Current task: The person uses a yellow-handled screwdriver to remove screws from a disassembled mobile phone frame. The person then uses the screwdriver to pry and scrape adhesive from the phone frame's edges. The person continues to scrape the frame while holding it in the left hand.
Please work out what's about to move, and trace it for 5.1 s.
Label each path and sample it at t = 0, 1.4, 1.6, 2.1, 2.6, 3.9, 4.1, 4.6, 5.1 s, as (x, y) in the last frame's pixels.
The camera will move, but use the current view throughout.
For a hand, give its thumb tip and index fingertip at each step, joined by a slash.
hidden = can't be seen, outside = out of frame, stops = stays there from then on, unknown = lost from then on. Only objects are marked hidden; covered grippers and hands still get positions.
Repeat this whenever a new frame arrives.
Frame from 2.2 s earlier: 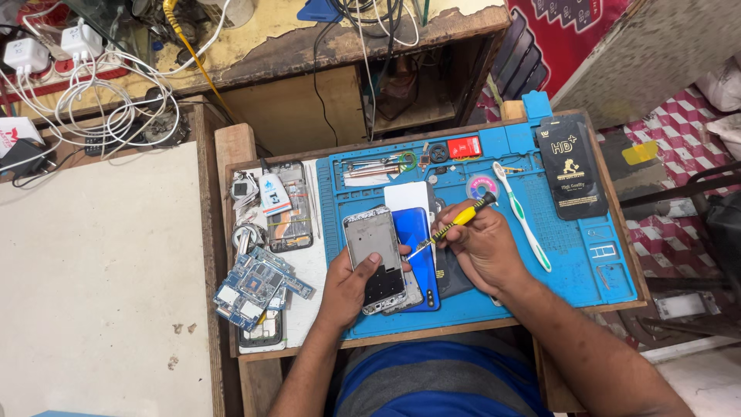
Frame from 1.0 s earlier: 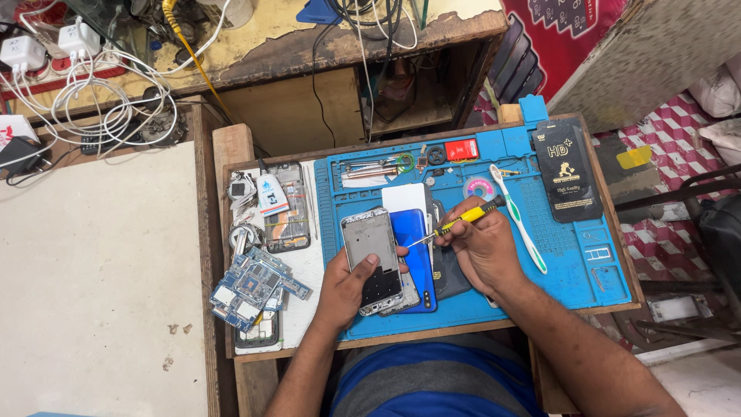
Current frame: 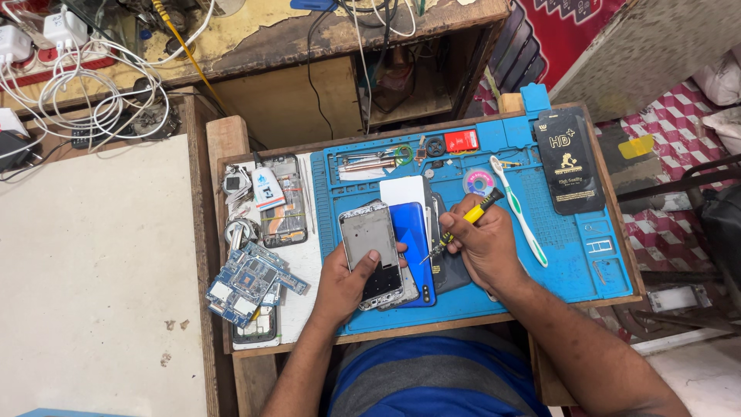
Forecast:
yellow and black screwdriver: (464, 224) (456, 230) (458, 231) (446, 247) (432, 257) (437, 249) (437, 254) (439, 256) (442, 257)
silver and black phone frame: (372, 255) (393, 254) (390, 255) (378, 248) stops
left hand: (376, 249)/(385, 232) (379, 249)/(367, 218) (376, 245)/(374, 229) (405, 277)/(379, 248) (405, 275)/(391, 261) (411, 284)/(397, 257) (408, 280)/(394, 264) stops
right hand: (447, 218)/(458, 228) (450, 234)/(452, 228) (447, 230)/(450, 226) (435, 256)/(443, 239) (424, 270)/(431, 252) (434, 260)/(439, 244) (432, 266)/(437, 250) (434, 271)/(439, 256) (436, 269)/(440, 258)

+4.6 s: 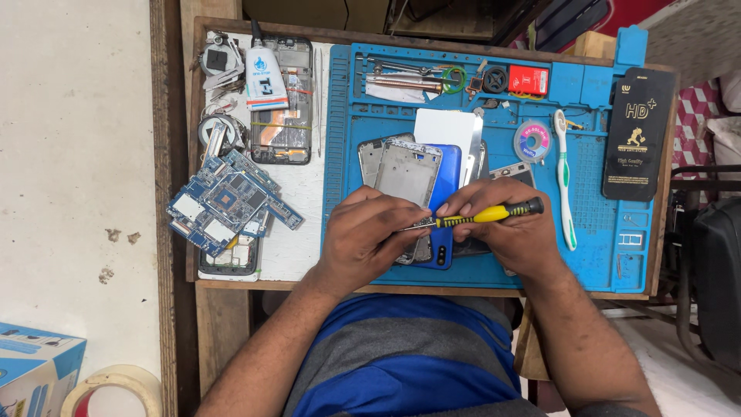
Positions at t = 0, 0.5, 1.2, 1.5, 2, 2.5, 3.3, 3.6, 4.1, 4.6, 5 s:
yellow and black screwdriver: (475, 217) (478, 219) (467, 202) (466, 205) (460, 212) (465, 209) (470, 207) stops
left hand: (427, 236)/(423, 215) (428, 238)/(425, 218) (428, 224)/(418, 202) (422, 219)/(419, 208) (413, 213)/(416, 210) (413, 213)/(418, 210) (413, 217)/(423, 207) (414, 219)/(425, 207) (414, 223)/(426, 208) (422, 233)/(426, 210) (422, 231)/(426, 208)
right hand: (458, 230)/(470, 214) (462, 230)/(472, 218) (483, 199)/(491, 179) (480, 215)/(488, 192) (477, 214)/(485, 203) (483, 212)/(492, 195) (491, 211)/(502, 196) (493, 213)/(503, 202) (496, 210)/(503, 197) (494, 211)/(500, 199) (490, 208)/(499, 191)

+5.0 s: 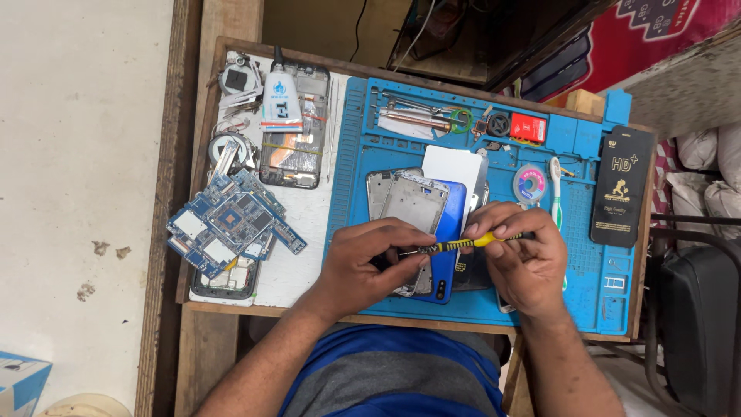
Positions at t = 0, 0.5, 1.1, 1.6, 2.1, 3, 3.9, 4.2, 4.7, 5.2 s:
left hand: (424, 264)/(430, 242) (422, 258)/(429, 241) (419, 249)/(427, 243) (411, 245)/(423, 243) (409, 246)/(420, 245) (407, 245)/(423, 242) (414, 254)/(426, 240) (419, 265)/(428, 237) stops

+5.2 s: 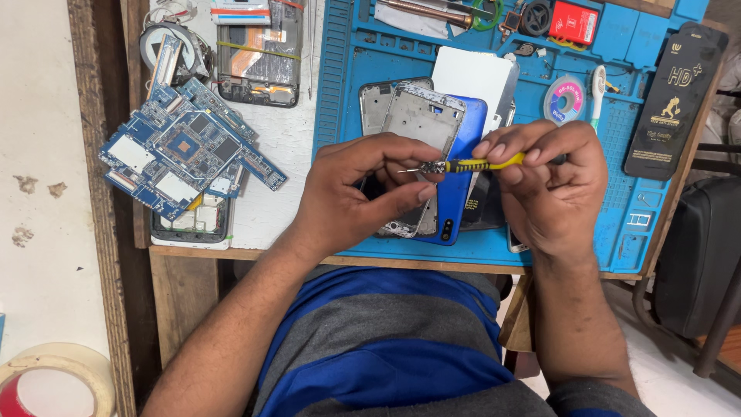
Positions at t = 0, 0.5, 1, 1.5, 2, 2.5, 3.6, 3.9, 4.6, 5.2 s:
yellow and black screwdriver: (492, 163) (486, 167) (482, 170) (480, 171) (487, 173) (490, 178) (483, 167) (487, 169) (494, 176) (522, 187)
left hand: (430, 194)/(433, 159) (425, 182)/(426, 167) (415, 175)/(425, 168) (416, 171)/(427, 169) (412, 178)/(430, 161) (428, 206)/(432, 174) (426, 185)/(429, 171) (428, 185)/(426, 175) (428, 188)/(430, 179) (447, 207)/(452, 199)
right hand: (511, 169)/(532, 164) (497, 177)/(522, 173) (496, 175)/(523, 166) (497, 178)/(525, 164) (505, 181)/(538, 169) (509, 181)/(543, 175) (508, 166)/(516, 153) (512, 165)/(518, 154) (524, 176)/(532, 167) (564, 183)/(573, 176)

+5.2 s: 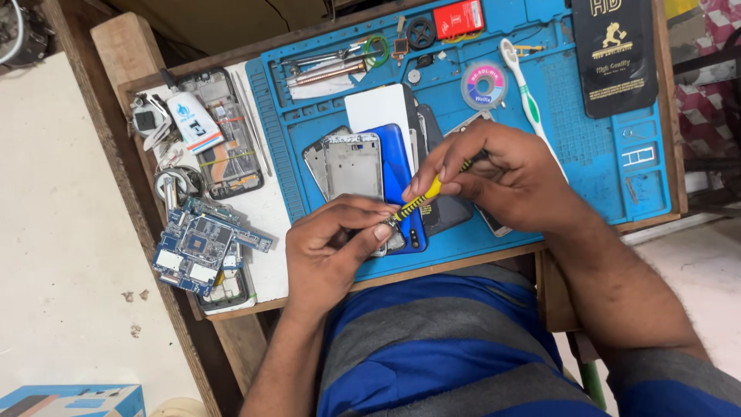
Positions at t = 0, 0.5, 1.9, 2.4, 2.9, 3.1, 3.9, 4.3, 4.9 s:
yellow and black screwdriver: (427, 195) (426, 200) (438, 210) (436, 194) (395, 249) (395, 241) (398, 251) stops
left hand: (383, 228)/(383, 221) (387, 235)/(385, 231) (374, 231)/(398, 231) (366, 243)/(375, 215) (323, 221)/(347, 207) (329, 238)/(352, 194) (373, 243)/(372, 225) (372, 254)/(380, 237) (389, 259)/(370, 243)
right hand: (449, 183)/(450, 175) (443, 188)/(446, 184) (468, 186)/(473, 184) (464, 189)/(464, 172) (409, 263)/(392, 238) (407, 255)/(393, 231) (409, 268)/(388, 257) (400, 261)/(389, 241) (391, 261)/(393, 241)

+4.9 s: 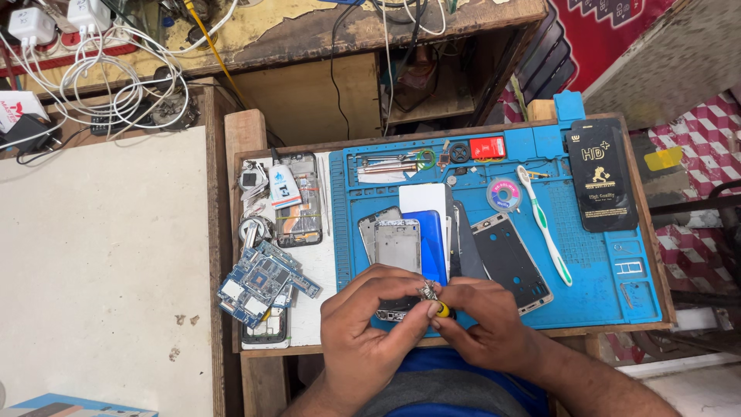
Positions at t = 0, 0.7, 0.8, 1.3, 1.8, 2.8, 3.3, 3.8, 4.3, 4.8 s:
yellow and black screwdriver: (441, 307) (450, 309) (450, 310) (446, 322) (447, 323) (452, 295) (455, 300) (464, 320) stops
left hand: (433, 304)/(420, 289) (424, 298)/(418, 281) (419, 288)/(417, 276) (416, 298)/(423, 281) (413, 295)/(423, 280) (416, 275)/(420, 262) (415, 279)/(422, 268) (423, 296)/(434, 290) stops
right hand: (429, 320)/(433, 301) (465, 324)/(439, 336) (464, 327)/(439, 341) (463, 332)/(439, 349) (471, 322)/(450, 359) (448, 301)/(446, 285) (468, 284)/(441, 301) (476, 296)/(456, 331) stops

